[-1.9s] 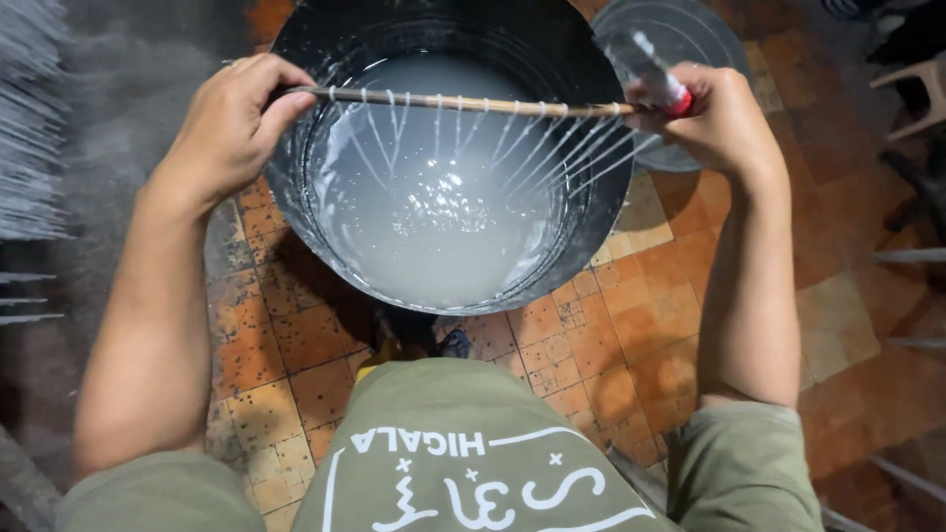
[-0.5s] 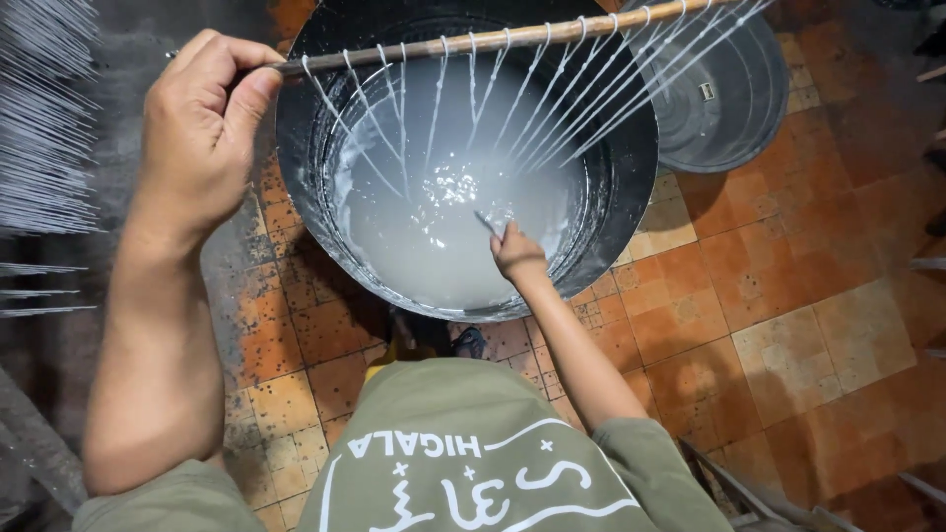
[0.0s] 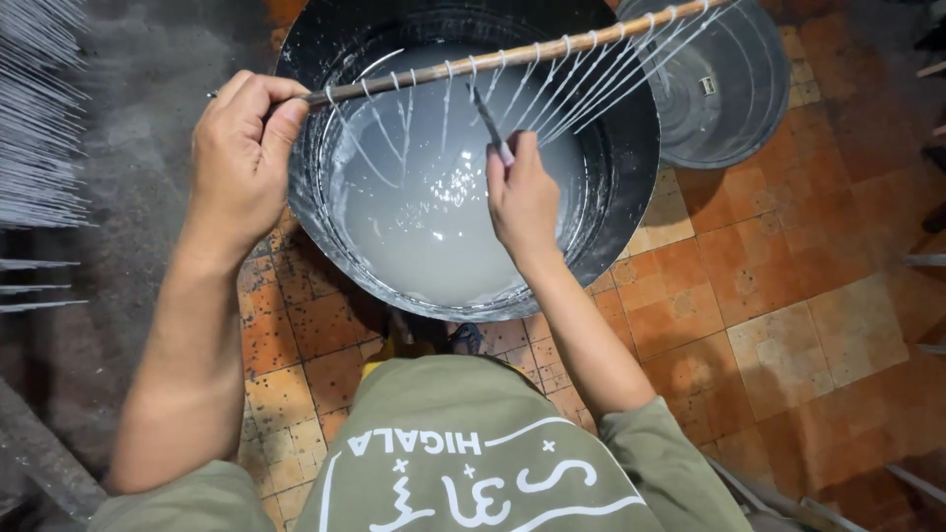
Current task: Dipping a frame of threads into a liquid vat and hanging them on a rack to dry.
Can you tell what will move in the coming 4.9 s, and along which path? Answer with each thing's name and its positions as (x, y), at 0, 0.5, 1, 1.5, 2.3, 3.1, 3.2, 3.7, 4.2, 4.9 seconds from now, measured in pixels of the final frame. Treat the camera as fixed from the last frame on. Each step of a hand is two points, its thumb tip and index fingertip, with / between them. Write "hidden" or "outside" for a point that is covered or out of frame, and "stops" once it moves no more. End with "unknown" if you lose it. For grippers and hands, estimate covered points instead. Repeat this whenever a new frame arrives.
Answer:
wooden rod with white threads: (495, 59) (492, 53) (463, 32) (464, 28) (467, 45) (501, 58) (504, 55) (531, 52) stops
metal scraper with red handle: (494, 130) (473, 196) (462, 197) (471, 184) (456, 233) (432, 185) (434, 198) (452, 246) (473, 156) (440, 194)
left hand: (296, 102)/(305, 106) (302, 88)/(310, 90) (277, 81)/(285, 83) (272, 88)/(280, 90) (282, 107)/(291, 111) (316, 123)/(328, 125) (316, 118)/(329, 123) (325, 118)/(336, 120) (321, 123)/(333, 124) (316, 117)/(330, 119)
right hand: (496, 152)/(501, 163) (473, 207)/(486, 211) (464, 211)/(476, 219) (473, 204)/(474, 214) (465, 240)/(474, 238) (434, 202)/(445, 199) (435, 212)/(449, 215) (459, 250)/(470, 253) (479, 182)/(478, 175) (444, 209)/(459, 213)

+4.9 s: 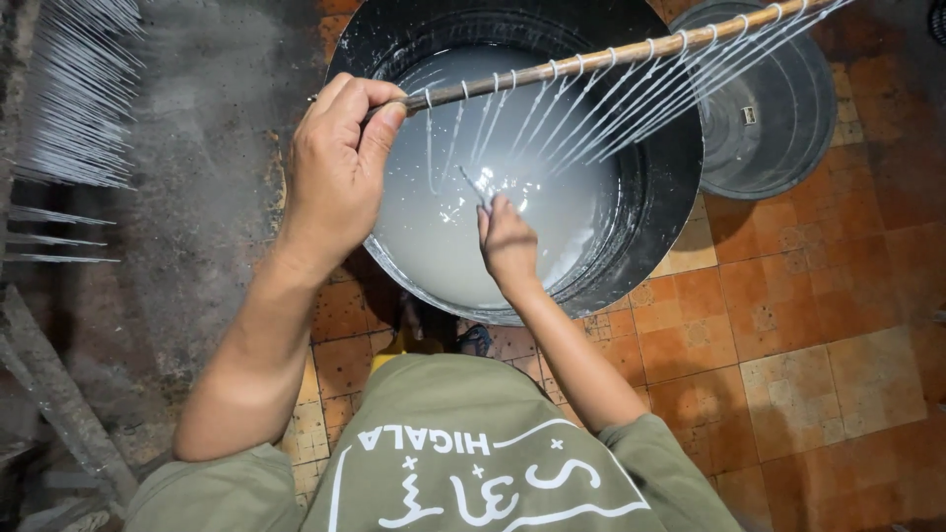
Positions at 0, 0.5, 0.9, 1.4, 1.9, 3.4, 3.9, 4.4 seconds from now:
wooden rod with white threads: (606, 58) (607, 59) (628, 82) (647, 99) (655, 71) hidden hidden (113, 298)
metal scraper with red handle: (479, 194) (484, 251) (648, 94) (590, 116) (524, 195) (507, 224) (547, 272) (403, 200)
left hand: (392, 104)/(403, 108) (392, 104)/(401, 109) (403, 115)/(411, 120) (425, 125)/(433, 130) (425, 111)/(433, 117) (374, 86)/(324, 183) unknown
right hand: (480, 209)/(495, 214) (494, 280)/(497, 273) (584, 98)/(588, 83) (547, 119)/(557, 101) (524, 205)/(518, 204) (508, 239)/(522, 245) (547, 306)/(559, 310) (264, 218)/(356, 236)

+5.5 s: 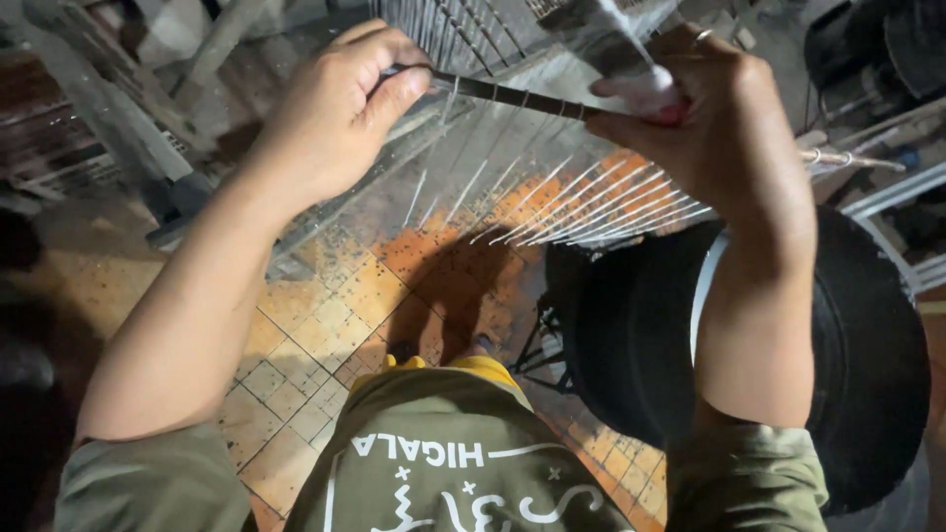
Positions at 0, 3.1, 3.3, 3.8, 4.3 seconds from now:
wooden rod with white threads: (621, 118) (404, 5) stops
metal scraper with red handle: (633, 71) (506, 37) outside (342, 17) (355, 93)
left hand: (425, 75)/(426, 88) outside (392, 1)/(391, 20) (341, 24)/(337, 23) (354, 90)/(352, 98)
right hand: (589, 120)/(613, 85) (501, 35)/(482, 51) outside outside outside

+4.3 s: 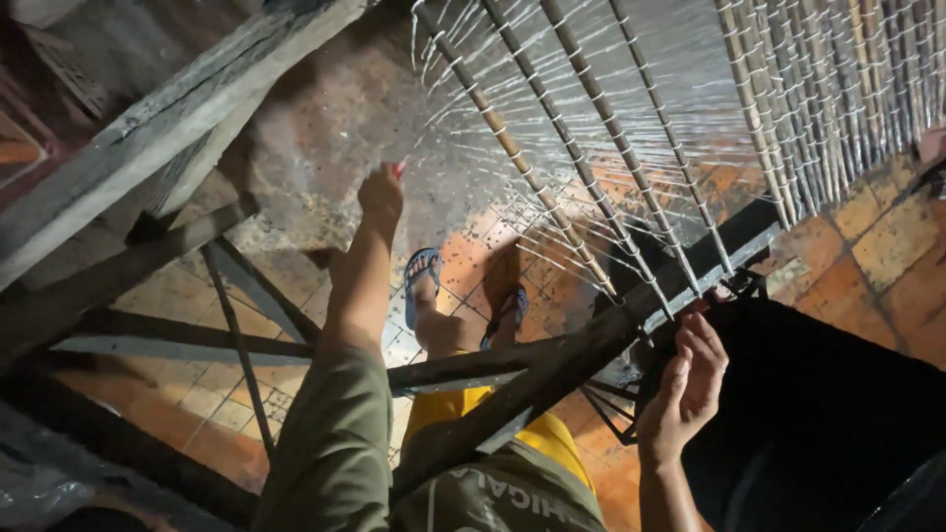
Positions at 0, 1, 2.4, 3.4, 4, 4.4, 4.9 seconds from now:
metal scraper with red handle: (399, 168) (494, 324) outside outside outside outside outside
wooden rod with white threads: (668, 133) (668, 133) (752, 130) outside outside stops
wooden rod with white threads: (618, 137) (618, 137) (618, 137) (618, 137) (627, 167) (704, 168) (787, 131)
left hand: (397, 168)/(394, 174) (503, 370)/(485, 353) (729, 153)/(691, 117) (841, 144)/(819, 94) (607, 143)/(585, 175) (690, 154)/(677, 145) (781, 111)/(770, 112)
right hand: (686, 356)/(683, 336) (772, 326)/(790, 319) outside outside outside outside outside

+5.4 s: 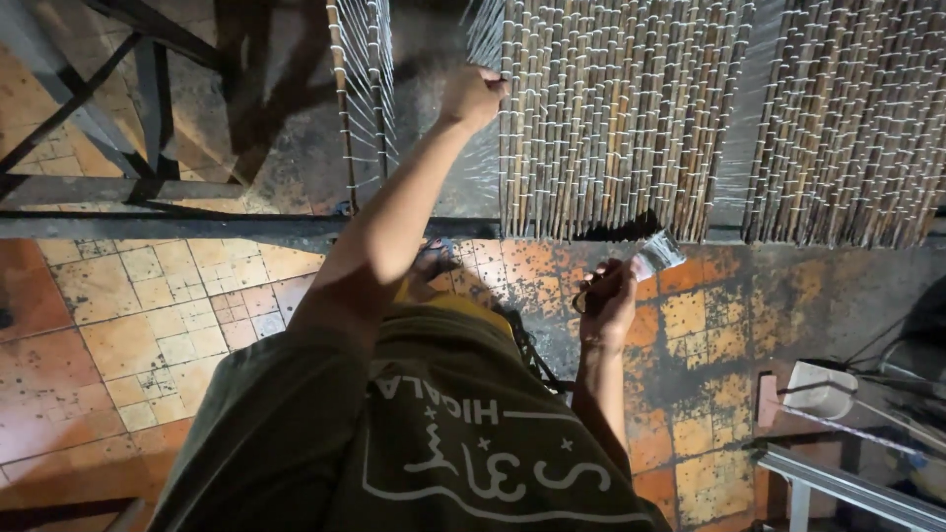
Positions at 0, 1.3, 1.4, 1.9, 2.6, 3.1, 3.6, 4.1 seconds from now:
wooden rod with white threads: (343, 100) (343, 100) (343, 100) (343, 100) (332, 72) (332, 77) (354, 74) (439, 83)
metal scraper with red handle: (643, 265) (635, 251) (635, 249) (635, 248) (635, 250) (588, 208) (592, 228) (602, 241)
wooden rod with white threads: (378, 100) (465, 93) (474, 92) (493, 98) (497, 89) stops
left hand: (507, 86)/(510, 87) (475, 94)/(472, 92) (484, 89)/(482, 87) (503, 94)/(504, 90) (357, 33)/(344, 15) (334, 81)/(328, 82) (359, 82)/(353, 84) (443, 93)/(437, 96)
right hand: (632, 264)/(614, 258) (626, 250)/(604, 249) (627, 249)/(603, 249) (625, 249)/(605, 248) (625, 249)/(604, 252) (571, 209)/(560, 210) (581, 228)/(563, 229) (595, 240)/(573, 243)

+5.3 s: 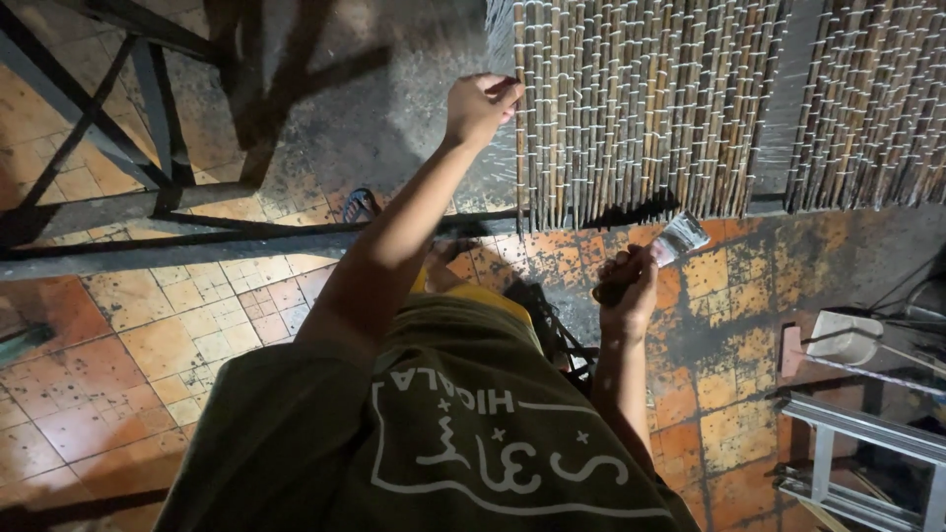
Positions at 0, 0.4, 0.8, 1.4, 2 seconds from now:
wooden rod with white threads: (520, 92) (521, 52) stops
metal scraper with red handle: (664, 248) (568, 238) (358, 97) (451, 119) (356, 87)
left hand: (525, 90)/(517, 80) (518, 292)/(516, 267) (340, 144)/(337, 116) (429, 128)/(435, 121) (345, 95)/(329, 97)
right hand: (648, 252)/(633, 248) (573, 242)/(540, 226) (468, 212)/(512, 184) (467, 194)/(518, 182) (486, 192)/(540, 186)

